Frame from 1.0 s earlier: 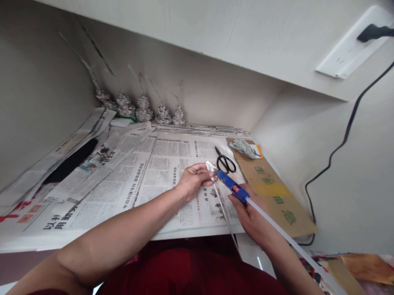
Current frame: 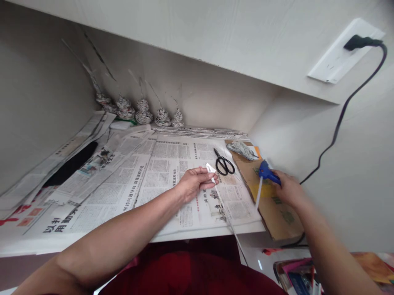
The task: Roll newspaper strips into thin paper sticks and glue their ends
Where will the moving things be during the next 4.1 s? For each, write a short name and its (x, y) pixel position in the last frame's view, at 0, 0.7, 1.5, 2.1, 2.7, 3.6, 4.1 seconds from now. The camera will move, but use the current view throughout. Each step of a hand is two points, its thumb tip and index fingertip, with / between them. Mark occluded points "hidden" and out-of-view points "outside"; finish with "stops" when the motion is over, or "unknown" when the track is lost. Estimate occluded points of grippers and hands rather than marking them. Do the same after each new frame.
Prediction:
thin rolled paper stick: (225, 210) (220, 192) (221, 194) (226, 206) (226, 206) stops
left hand: (215, 176)/(212, 174) (214, 174)/(213, 173) (214, 174)/(212, 172) (215, 175)/(213, 173) (212, 171)/(212, 171) (204, 161)/(204, 163) (205, 161)/(207, 163)
right hand: (274, 181)/(270, 170) (219, 196)/(220, 204) (222, 198)/(222, 205) (225, 197)/(222, 209) (225, 198)/(221, 211) (224, 197)/(220, 210) (224, 196)/(219, 209)

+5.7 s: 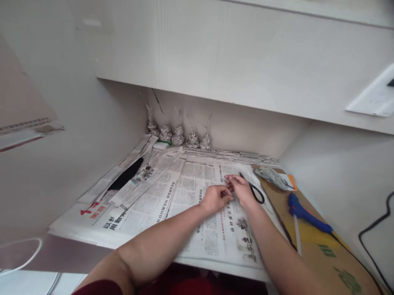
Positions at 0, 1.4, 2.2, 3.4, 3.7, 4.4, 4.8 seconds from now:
crumpled grey cloth: (272, 178) (284, 181) (233, 178) (227, 181) (225, 184) (217, 183) (223, 181)
left hand: (233, 197)/(233, 198) (278, 182)/(276, 174) (222, 178)/(222, 183) (221, 191)/(218, 183) (222, 189)/(211, 190) (214, 189)/(216, 191) (216, 190)/(215, 191)

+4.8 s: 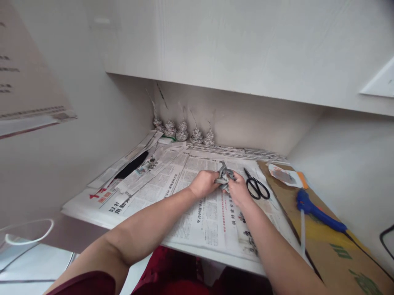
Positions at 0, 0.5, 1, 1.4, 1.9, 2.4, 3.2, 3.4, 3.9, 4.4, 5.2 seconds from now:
crumpled grey cloth: (225, 175) (229, 171) (258, 171) (277, 172) stops
newspaper strip with green end: hidden hidden hidden hidden (151, 151) (160, 146) (201, 193) (191, 200) (180, 217) (174, 237) (199, 224)
left hand: (218, 183)/(217, 184) (217, 171)/(219, 167) (199, 156)/(200, 161) (175, 148)/(176, 147) (175, 160)/(170, 156) (173, 154)/(170, 150) (217, 172)/(215, 158) (206, 161)/(205, 155) (117, 248)/(141, 226) (121, 273)/outside (227, 175)/(222, 176)
right hand: (222, 174)/(221, 172) (233, 166)/(234, 164) unknown

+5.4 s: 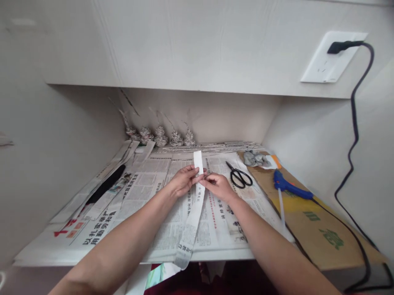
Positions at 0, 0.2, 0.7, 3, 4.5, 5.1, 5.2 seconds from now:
newspaper strip with green end: (192, 223) (188, 224) (185, 229) (183, 227) (183, 224) (182, 226) (182, 227)
left hand: (200, 170)/(199, 170) (199, 168)/(199, 169) (208, 177)/(206, 179) (205, 173)/(205, 175) stops
right hand: (202, 181)/(203, 185) (204, 178)/(204, 184) (210, 172)/(206, 172) (212, 152)/(207, 156) (257, 147)/(260, 150) (230, 156)/(230, 160) (215, 164)/(213, 165)

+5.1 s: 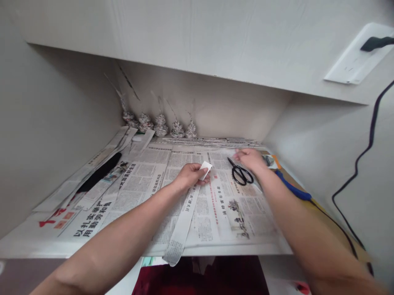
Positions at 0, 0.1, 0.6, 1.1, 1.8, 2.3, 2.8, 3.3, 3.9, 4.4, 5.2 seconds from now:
right hand: (235, 152)/(234, 157) (219, 159)/(216, 160) (209, 169)/(205, 174) (210, 168)/(205, 172) (211, 168)/(207, 172) (209, 167)/(207, 169) (211, 169)/(206, 172) (211, 168)/(207, 171) stops

